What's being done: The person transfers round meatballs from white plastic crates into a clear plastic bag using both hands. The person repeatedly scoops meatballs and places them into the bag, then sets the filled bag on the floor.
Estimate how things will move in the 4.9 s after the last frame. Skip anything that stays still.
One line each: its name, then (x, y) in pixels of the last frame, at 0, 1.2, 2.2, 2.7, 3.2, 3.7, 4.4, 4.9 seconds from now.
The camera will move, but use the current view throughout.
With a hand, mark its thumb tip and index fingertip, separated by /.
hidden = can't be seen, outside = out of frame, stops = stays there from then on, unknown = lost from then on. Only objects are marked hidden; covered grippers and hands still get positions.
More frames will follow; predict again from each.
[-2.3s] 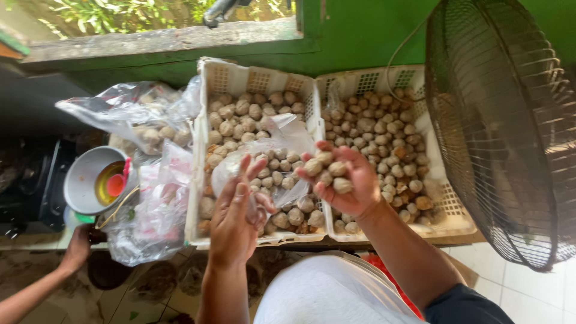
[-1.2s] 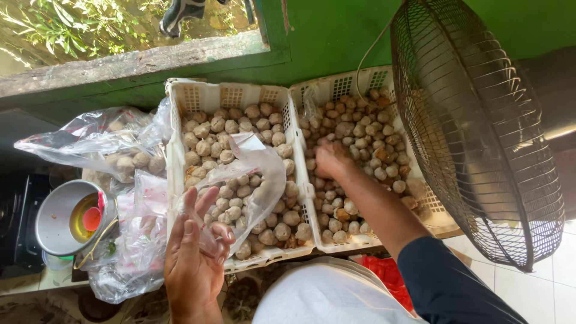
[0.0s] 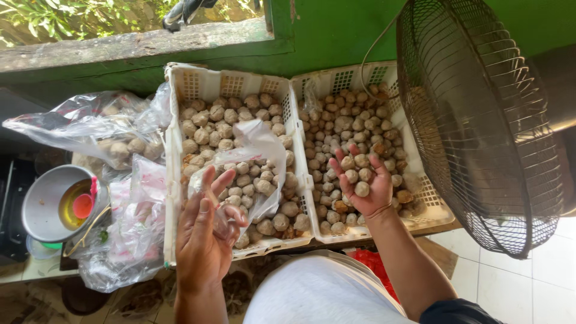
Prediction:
clear plastic bag: (245, 180) (236, 180) (237, 180) (241, 181) (229, 185) (242, 175) (237, 183) (235, 180)
handful of meatballs: (357, 173) hidden (356, 154) (347, 148) (339, 142) hidden hidden hidden
left hand: (202, 201)/(211, 170) (183, 203)/(192, 174) (184, 201)/(195, 172) (193, 204)/(200, 175) (186, 206)/(197, 177) (200, 199)/(207, 168) (175, 207)/(185, 176) (179, 207)/(189, 176)
right hand: (373, 153)/(352, 146) (326, 156)/(313, 142) (371, 142)/(354, 136) (329, 146)/(317, 133) (348, 126)/(332, 123) (220, 194)/(218, 186) (314, 165)/(313, 147) (316, 166)/(317, 162)

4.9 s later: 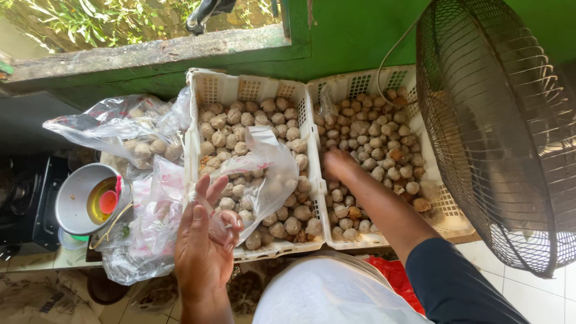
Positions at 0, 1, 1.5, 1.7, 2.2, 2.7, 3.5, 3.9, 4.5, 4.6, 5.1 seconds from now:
clear plastic bag: (251, 184) (240, 178) (245, 189) (249, 189) (254, 188) (254, 187) (254, 192) (257, 188) (257, 191) (255, 190) (248, 188)
handful of meatballs: hidden hidden hidden hidden hidden (376, 150) (375, 157) (375, 161) (360, 156) (359, 155) (348, 151)
left hand: (197, 209)/(207, 180) (208, 208)/(219, 179) (186, 214)/(197, 186) (188, 211)/(198, 182) (193, 212)/(203, 183) (193, 211)/(204, 182) (196, 210)/(207, 181) (199, 207)/(210, 180) (198, 212)/(210, 181) stops
right hand: (329, 171)/(331, 167) (268, 168)/(247, 177) (331, 156)/(330, 147) (357, 187)/(354, 158) (346, 171)/(343, 160) (374, 138)/(368, 134) (351, 177)/(346, 167) (383, 152)/(365, 143) (352, 161)/(346, 155) (350, 162)/(345, 157) (340, 148)/(338, 141)

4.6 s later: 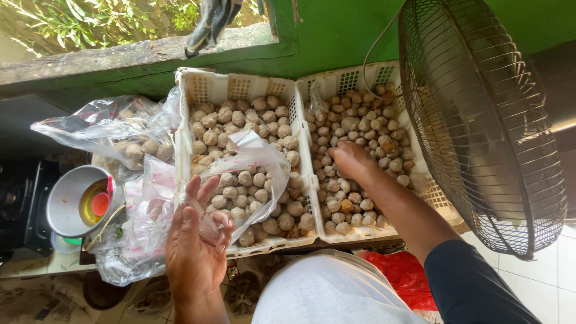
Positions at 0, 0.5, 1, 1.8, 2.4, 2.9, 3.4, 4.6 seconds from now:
clear plastic bag: (244, 188) (237, 186) (224, 181) (242, 184) (239, 186) (239, 186) (239, 186) (217, 183)
handful of meatballs: (349, 152) (340, 149) (240, 196) hidden hidden hidden hidden hidden
handful of meatballs: hidden hidden hidden hidden (345, 164) (358, 146) (349, 164) (237, 208)
left hand: (185, 210)/(197, 181) (186, 213)/(197, 183) (184, 215)/(197, 182) (170, 216)/(181, 184) (175, 216)/(187, 186) (175, 215)/(186, 184) (176, 216)/(189, 184) (178, 219)/(194, 186)
right hand: (342, 160)/(337, 155) (331, 146)/(329, 139) (254, 148)/(218, 182) (328, 184)/(317, 160) (338, 153)/(343, 149) (366, 132)/(353, 131) (346, 169)/(346, 165) (225, 188)/(209, 203)

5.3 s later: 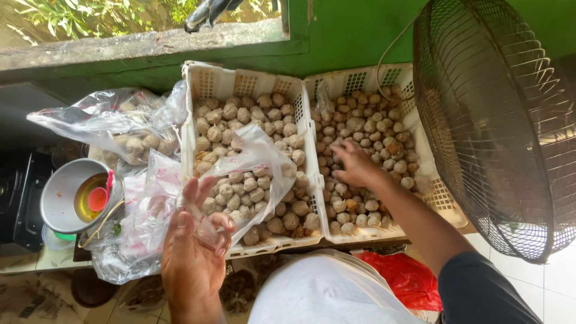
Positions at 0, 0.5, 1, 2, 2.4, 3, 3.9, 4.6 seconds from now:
clear plastic bag: (247, 185) (249, 187) (251, 183) (229, 188) (242, 186) (250, 184) (250, 180) (241, 190)
handful of meatballs: hidden hidden (358, 171) (229, 197) hidden hidden hidden hidden
left hand: (182, 214)/(194, 182) (189, 214)/(197, 183) (189, 208)/(201, 179) (183, 211)/(198, 179) (178, 216)/(189, 183) (182, 216)/(194, 186) (189, 204)/(202, 177) (183, 218)/(195, 186)
right hand: (336, 170)/(333, 144) (323, 169)/(321, 159) (361, 152)/(349, 154) (228, 146)/(205, 170) (334, 147)/(335, 136) (322, 150)/(322, 136) (371, 133)/(363, 133) (322, 141)/(325, 136)

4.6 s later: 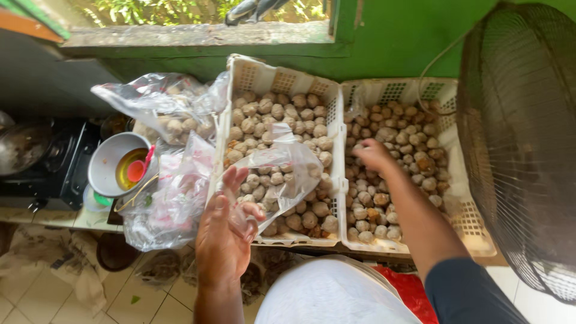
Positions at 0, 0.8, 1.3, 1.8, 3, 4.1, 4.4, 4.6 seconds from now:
clear plastic bag: (275, 180) (278, 178) (286, 170) (284, 171) (285, 173) (278, 181) (285, 179) (282, 178)
left hand: (220, 198)/(233, 171) (215, 184)/(228, 160) (217, 191)/(230, 167) (220, 184)/(234, 160) (230, 184)/(242, 158) (216, 196)/(230, 171) stops
right hand: (353, 148)/(356, 143) (324, 173)/(317, 172) (354, 149)/(357, 119) (362, 167)/(360, 150) (387, 140)/(365, 138) (389, 144)/(390, 138) (353, 163)/(356, 142) (347, 161)/(352, 139)

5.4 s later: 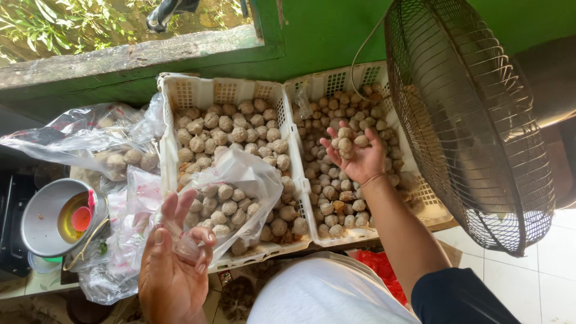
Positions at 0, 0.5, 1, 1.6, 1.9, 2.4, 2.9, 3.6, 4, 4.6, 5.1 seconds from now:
clear plastic bag: (229, 203) (210, 203) (220, 204) (230, 198) (229, 196) (227, 196) (221, 201) (227, 195) (228, 193) (230, 197) (228, 198)
handful of meatballs: (347, 142) (247, 188) hidden hidden hidden hidden hidden hidden hidden hidden hidden
handful of meatballs: hidden hidden hidden hidden (335, 148) (341, 158) (331, 149) hidden hidden hidden (338, 154)
left hand: (156, 231)/(173, 198) (161, 220)/(177, 189) (157, 227)/(171, 197) (155, 230)/(171, 200) (160, 227)/(176, 198) (162, 222)/(177, 193) (166, 227)/(180, 194) (163, 227)/(179, 196) (160, 227)/(177, 197) (162, 227)/(180, 196) (162, 222)/(178, 194)
right hand: (367, 129)/(343, 125) (250, 175)/(232, 174) (307, 147)/(304, 141) (321, 156)/(318, 147) (328, 143)/(327, 143) (356, 141)/(336, 137) (321, 144)/(326, 132) (335, 146)/(326, 137) (332, 174)/(321, 155) (310, 171)/(304, 164) (343, 144)/(328, 136)

